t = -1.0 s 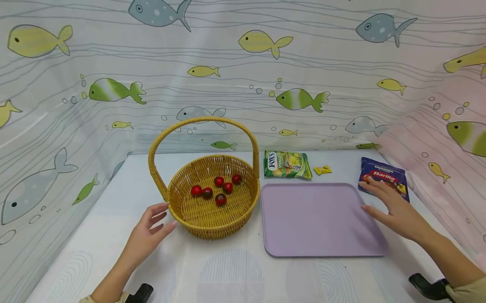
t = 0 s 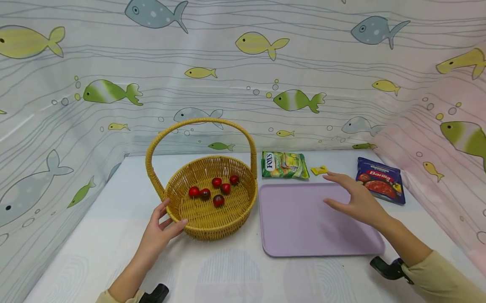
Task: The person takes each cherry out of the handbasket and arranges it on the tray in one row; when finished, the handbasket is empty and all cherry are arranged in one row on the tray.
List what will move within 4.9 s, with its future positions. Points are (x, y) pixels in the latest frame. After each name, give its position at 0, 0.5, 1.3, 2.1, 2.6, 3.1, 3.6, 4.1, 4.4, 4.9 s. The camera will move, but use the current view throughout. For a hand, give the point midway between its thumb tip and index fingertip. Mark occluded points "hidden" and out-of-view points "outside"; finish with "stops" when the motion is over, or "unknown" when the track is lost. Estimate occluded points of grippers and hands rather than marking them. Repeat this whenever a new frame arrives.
right hand: (321, 191) (296, 189) (264, 186) (227, 191) (203, 187) (196, 176) (206, 179) (214, 184) (209, 182) (209, 181)

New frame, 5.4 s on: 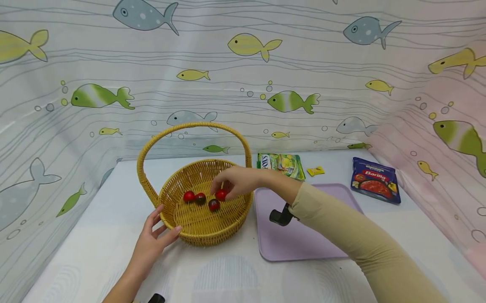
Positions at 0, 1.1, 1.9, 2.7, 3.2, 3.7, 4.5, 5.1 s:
red cherry: (221, 194) (272, 208) (289, 204) (283, 214) (278, 212) stops
right hand: (214, 198) (267, 215) (280, 210) (279, 218) (274, 217) (274, 215) (261, 194) (233, 192)

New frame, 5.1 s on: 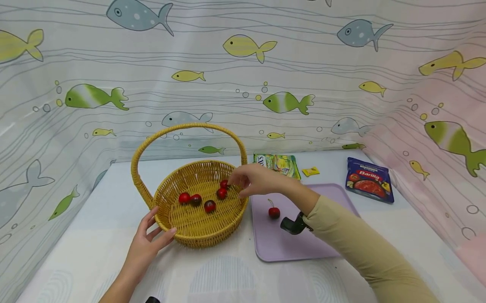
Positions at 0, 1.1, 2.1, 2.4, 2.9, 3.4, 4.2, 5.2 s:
red cherry: (184, 199) (184, 199) (185, 203) (184, 203) (184, 216) (183, 199) (219, 199) (270, 205)
right hand: (229, 193) (186, 191) (180, 200) (179, 206) (179, 218) (177, 204) (213, 202) (266, 209)

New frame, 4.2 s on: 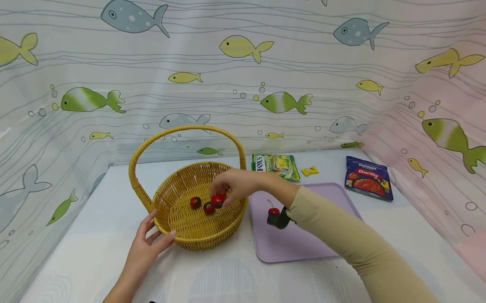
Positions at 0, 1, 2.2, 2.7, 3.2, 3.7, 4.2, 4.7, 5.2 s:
red cherry: (217, 200) (269, 205) (286, 212) stops
right hand: (212, 204) (265, 210) (282, 216) (284, 214) (279, 198) (260, 192) (234, 195) (210, 197) (193, 194)

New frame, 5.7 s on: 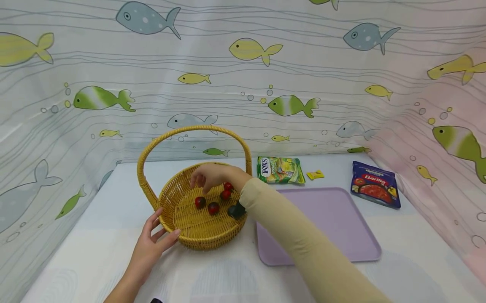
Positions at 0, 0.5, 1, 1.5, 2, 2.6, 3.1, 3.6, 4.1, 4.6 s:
dark red cherry: (200, 202) (200, 202) (198, 204) (190, 196) (203, 205) (233, 214) (260, 212) (283, 209) (300, 209) (304, 213)
right hand: (192, 193) (194, 202) (195, 205) (186, 200) (199, 209) (229, 219) (256, 217) (277, 212) (296, 213) (301, 216)

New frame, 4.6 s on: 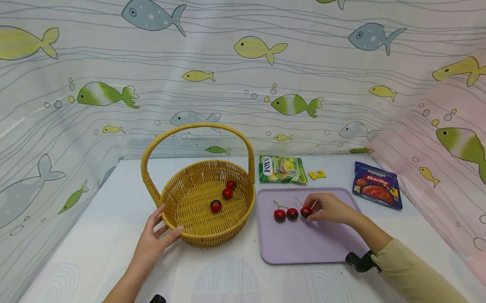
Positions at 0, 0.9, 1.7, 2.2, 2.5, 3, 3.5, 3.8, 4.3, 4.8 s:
dark red cherry: (216, 206) (216, 206) (216, 206) (216, 206) (216, 206) (216, 206) (216, 206) (216, 206) (216, 208) (212, 195)
right hand: (303, 216) (301, 209) (265, 193) (237, 191) (223, 190) (206, 190) (206, 201) (208, 205) (211, 209) (206, 198)

